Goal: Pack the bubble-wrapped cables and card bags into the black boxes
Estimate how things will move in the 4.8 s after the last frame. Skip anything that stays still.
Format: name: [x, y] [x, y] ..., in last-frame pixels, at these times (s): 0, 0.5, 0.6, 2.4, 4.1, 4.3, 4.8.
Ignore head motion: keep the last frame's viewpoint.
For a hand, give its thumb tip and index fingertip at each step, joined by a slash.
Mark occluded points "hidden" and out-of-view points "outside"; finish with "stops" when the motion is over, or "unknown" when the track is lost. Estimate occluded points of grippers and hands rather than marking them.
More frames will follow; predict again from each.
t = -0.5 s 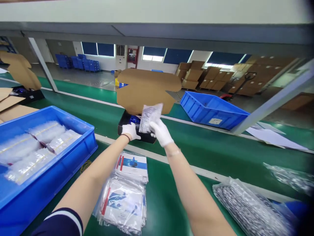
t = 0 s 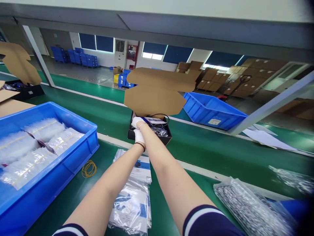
bubble-wrapped cable: [148, 121] [142, 125] [142, 125] hidden hidden hidden hidden
bubble-wrapped cable: hidden hidden hidden [152, 143] [147, 137] [130, 130] [139, 173]
printed card in clear bag: [138, 167] [138, 167] [138, 167] [155, 178] [153, 172] [150, 153] [165, 156]

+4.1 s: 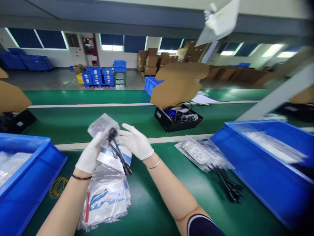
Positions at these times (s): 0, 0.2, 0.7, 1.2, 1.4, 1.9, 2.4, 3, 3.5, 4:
bubble-wrapped cable: [105, 130] [84, 129] [100, 165] [109, 145] [129, 127] [129, 127] [143, 117] [135, 122] [143, 117] [156, 114]
printed card in clear bag: [116, 158] [109, 143] [121, 140] [110, 137] [104, 135] [108, 138] [121, 121] [114, 129] [111, 125] hidden
left hand: [103, 132]/[114, 130] [101, 133]/[107, 134] unknown
right hand: [129, 127]/[123, 127] [134, 123]/[120, 128] [122, 136]/[123, 128] [113, 149]/[110, 138] [120, 136]/[118, 129] [125, 134]/[121, 127] [134, 124]/[133, 117] [125, 132]/[125, 123] [134, 124]/[134, 116] [152, 116]/[146, 113]

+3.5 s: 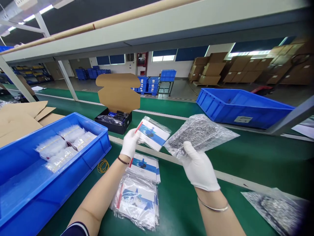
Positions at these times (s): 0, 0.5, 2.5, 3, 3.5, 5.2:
bubble-wrapped cable: [199, 136] [226, 137] hidden hidden [197, 138] [197, 138]
printed card in clear bag: [153, 133] hidden [228, 138] stops
left hand: [140, 130]/[141, 129] [120, 103]/[119, 106] unknown
right hand: [185, 140]/[184, 131] [215, 138]/[204, 132] [130, 123]/[133, 122] [138, 131]/[141, 127] [144, 137]/[149, 132] [152, 171]/[153, 139]

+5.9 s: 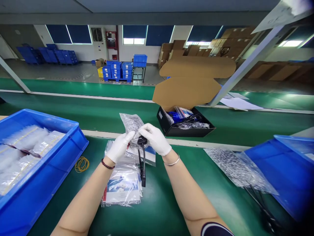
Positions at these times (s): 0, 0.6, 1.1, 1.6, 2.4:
bubble-wrapped cable: [133, 128] [129, 128] [123, 120] [122, 154] [158, 118]
printed card in clear bag: [139, 155] [147, 150] [136, 143] [133, 127] [121, 123]
left hand: [134, 132]/[128, 145] [129, 128]/[134, 125] [125, 125]/[132, 126] [126, 132]/[129, 136] [113, 126]/[114, 120]
right hand: [140, 130]/[140, 133] [143, 131]/[144, 130] [159, 119]/[145, 117] [140, 125]/[137, 123] [143, 128]/[143, 124]

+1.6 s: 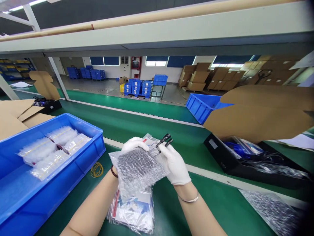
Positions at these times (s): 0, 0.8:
bubble-wrapped cable: [139, 169] [179, 140]
printed card in clear bag: [151, 144] [140, 137]
left hand: [145, 148]/[148, 152] [133, 139]/[135, 134]

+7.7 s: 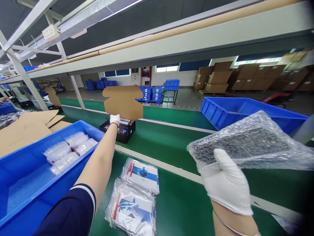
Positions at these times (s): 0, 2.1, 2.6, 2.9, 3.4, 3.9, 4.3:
bubble-wrapped cable: [248, 146] hidden [142, 130] [147, 133] [156, 137] stops
printed card in clear bag: [124, 121] [139, 131] stops
printed card in clear bag: [142, 174] [142, 174] [142, 174] [142, 174] [138, 172] [153, 164] [145, 154]
left hand: [122, 112]/[120, 113] [152, 143]/[143, 137] unknown
right hand: [214, 146]/[219, 140] [133, 127]/[134, 128] [139, 132]/[144, 131] [140, 136]/[143, 135] [146, 171]/[156, 166] [169, 171]/[167, 173] outside

